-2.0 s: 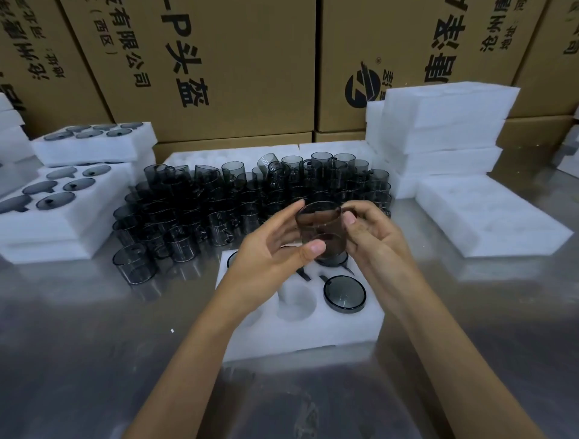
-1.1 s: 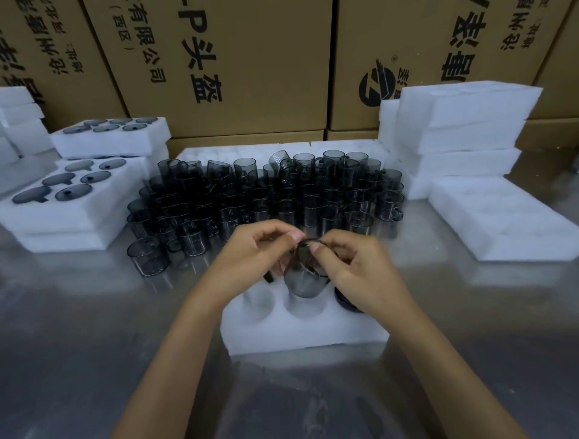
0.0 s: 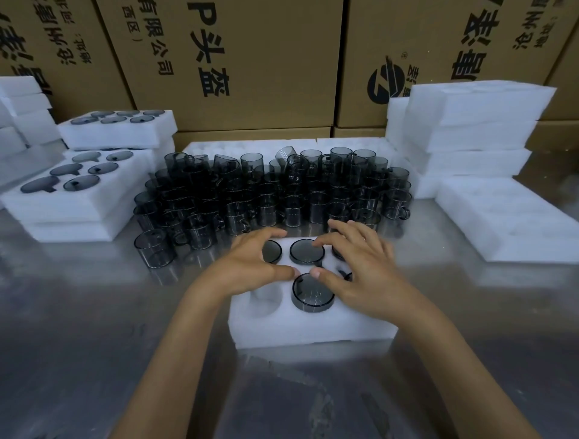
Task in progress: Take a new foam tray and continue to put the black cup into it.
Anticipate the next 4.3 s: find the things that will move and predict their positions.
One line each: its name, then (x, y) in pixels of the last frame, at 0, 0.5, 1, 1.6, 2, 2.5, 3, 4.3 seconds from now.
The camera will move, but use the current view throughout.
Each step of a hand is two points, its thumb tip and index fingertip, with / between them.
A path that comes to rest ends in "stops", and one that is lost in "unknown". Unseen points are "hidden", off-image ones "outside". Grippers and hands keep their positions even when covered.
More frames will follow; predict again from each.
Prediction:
black glass cup: (239, 217) (239, 217) (240, 221) (288, 195) (325, 218) (314, 231) (261, 279) (256, 290)
left hand: (300, 271)/(291, 230) (249, 230)/(250, 211) (241, 226)/(244, 223) (270, 202)/(274, 204) (303, 226)/(315, 204) (293, 211)/(301, 193) (247, 258)/(251, 249) (251, 269)/(253, 246)
right hand: (311, 268)/(310, 242) (306, 273)/(308, 245) (313, 260)/(314, 246) (333, 229)/(331, 211) (329, 239)/(339, 195) (305, 256)/(322, 209) (250, 312)/(264, 253) (251, 303)/(257, 262)

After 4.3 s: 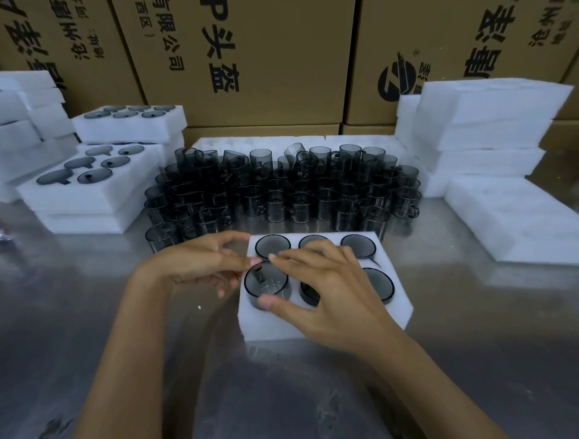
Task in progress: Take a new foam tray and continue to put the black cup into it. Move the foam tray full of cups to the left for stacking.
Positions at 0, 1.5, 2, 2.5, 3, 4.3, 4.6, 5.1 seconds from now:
white foam tray: (324, 288) (324, 288) (321, 268) (204, 143) (80, 148) (84, 149) stops
white foam tray: (519, 217) (519, 217) (519, 217) (519, 217) (519, 217) (519, 217) (519, 217) (536, 207)
black glass cup: (309, 291) (309, 291) (321, 275) (208, 131) (89, 132) (105, 130) stops
black glass cup: (267, 283) (269, 290) (270, 270) (179, 172) hidden (84, 140) stops
left hand: (260, 263)/(262, 241) (265, 285)/(260, 245) (275, 268)/(275, 239) (175, 176)/(157, 169) (84, 122)/(35, 170) (332, 210)/(308, 171) (381, 251)/(377, 211) (365, 249)/(353, 214)
right hand: (261, 296)/(267, 256) (275, 287)/(272, 265) (364, 236)/(363, 252) (361, 232)/(341, 243) (356, 236)/(341, 249) (411, 228)/(404, 219) (474, 247)/(497, 222) (494, 245)/(520, 219)

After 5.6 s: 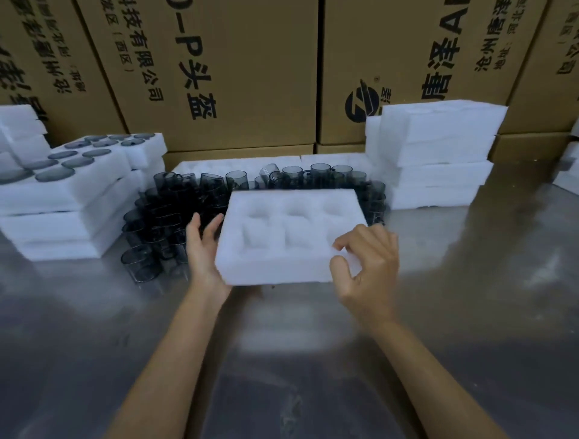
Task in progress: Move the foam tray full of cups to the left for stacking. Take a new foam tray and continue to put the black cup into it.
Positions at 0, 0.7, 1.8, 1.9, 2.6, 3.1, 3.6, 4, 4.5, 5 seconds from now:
white foam tray: (291, 235) (291, 301) (292, 290) stops
black glass cup: (186, 246) (186, 246) (226, 224) (242, 224) (263, 236) (265, 237) (263, 228) (252, 248) (256, 257) (253, 260)
left hand: (206, 213)/(230, 213) (236, 249)/(232, 263) (225, 239)/(222, 231) (242, 239)/(237, 232) (263, 258)/(255, 241) (266, 261)/(263, 221) (263, 252)/(259, 212) (256, 264)/(255, 230) (258, 256)/(262, 237) (254, 264)/(258, 237)
right hand: (342, 253)/(338, 251) (345, 245)/(332, 242) (343, 251)/(344, 242) (343, 239)/(345, 228) (286, 252)/(281, 214) (265, 259)/(277, 223) (257, 251)/(285, 238) (283, 256)/(270, 249) (280, 261)/(268, 255) (283, 270)/(265, 262)

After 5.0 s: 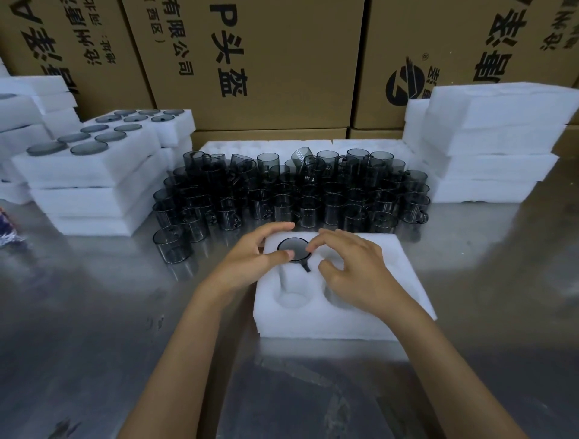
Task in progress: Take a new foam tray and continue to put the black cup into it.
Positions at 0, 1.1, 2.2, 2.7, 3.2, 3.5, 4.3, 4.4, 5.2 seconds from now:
black glass cup: (172, 244) (275, 207) (341, 240) (340, 250) (344, 252) (347, 259) stops
black glass cup: (384, 223) (384, 223) (384, 223) (384, 223) (384, 223) (384, 223) (398, 214) (380, 209) (331, 228)
left hand: (292, 253)/(297, 225) (287, 229)/(265, 190) (331, 256)/(335, 209) (327, 260)/(331, 216) (326, 252)/(331, 230) (325, 253)/(333, 230) (323, 244)/(332, 217) (326, 241)/(331, 197) (319, 252)/(337, 204)
right hand: (323, 262)/(305, 252) (331, 220)/(327, 200) (347, 251)/(346, 224) (341, 244)/(340, 241) (341, 254)/(339, 239) (363, 238)/(354, 233) (387, 226)/(406, 222) (365, 224)/(386, 205) (347, 227)/(349, 229)

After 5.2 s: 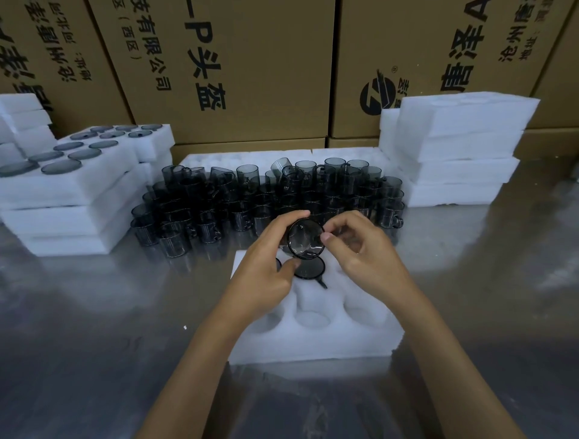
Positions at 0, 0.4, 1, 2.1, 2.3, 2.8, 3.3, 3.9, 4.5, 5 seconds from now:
black glass cup: (306, 238) (338, 249) (357, 260) (354, 265) (355, 265) (343, 259) stops
black glass cup: (332, 227) (332, 227) (332, 227) (332, 227) (332, 227) (332, 227) (337, 230) (360, 213) (352, 263) (369, 294)
left hand: (295, 262)/(310, 214) (329, 270)/(334, 217) (340, 269)/(349, 243) (339, 270)/(346, 269) (338, 269)/(345, 269) (320, 275)/(345, 255) (323, 274)/(345, 261) (312, 252)/(322, 227) (371, 291)/(332, 264) (377, 314)/(335, 297)
right hand: (322, 236)/(323, 238) (353, 245)/(361, 252) (366, 248)/(374, 246) (360, 272)/(352, 244) (361, 269)/(353, 244) (350, 237)/(347, 237) (342, 229)/(346, 239) (372, 206)/(368, 189) (357, 227)/(348, 249) (358, 252)/(364, 283)

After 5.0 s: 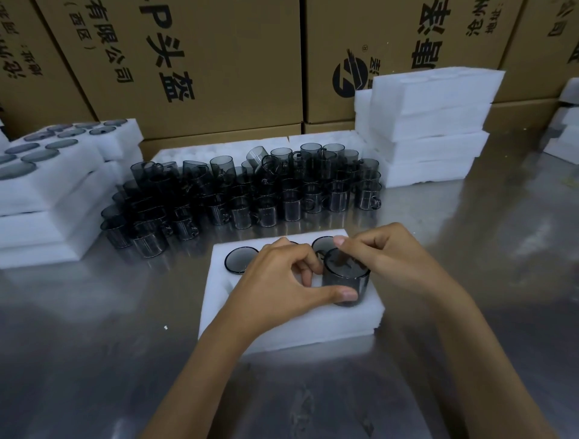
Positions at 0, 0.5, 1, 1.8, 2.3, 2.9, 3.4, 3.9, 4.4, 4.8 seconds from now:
black glass cup: (346, 276) (345, 282) (347, 289) (309, 271) stops
black glass cup: hidden hidden hidden hidden (332, 165) (282, 199) (284, 218) (282, 229) (278, 262) (281, 272)
left hand: (354, 295)/(314, 282) (357, 311)/(342, 260) (344, 287)/(326, 241) (316, 267)/(330, 242) (316, 264)/(330, 241) (251, 217)/(247, 186) (273, 215)/(265, 193) (258, 209)/(267, 191) (264, 225)/(272, 226) (270, 240)/(272, 237)
right hand: (333, 236)/(342, 265) (328, 252)/(337, 266) (333, 264)/(336, 226) (324, 196)/(326, 189) (332, 167)/(334, 161) (280, 226)/(289, 222) (277, 242)/(297, 186) (268, 250)/(288, 207) (265, 280)/(279, 245) (268, 294)/(286, 261)

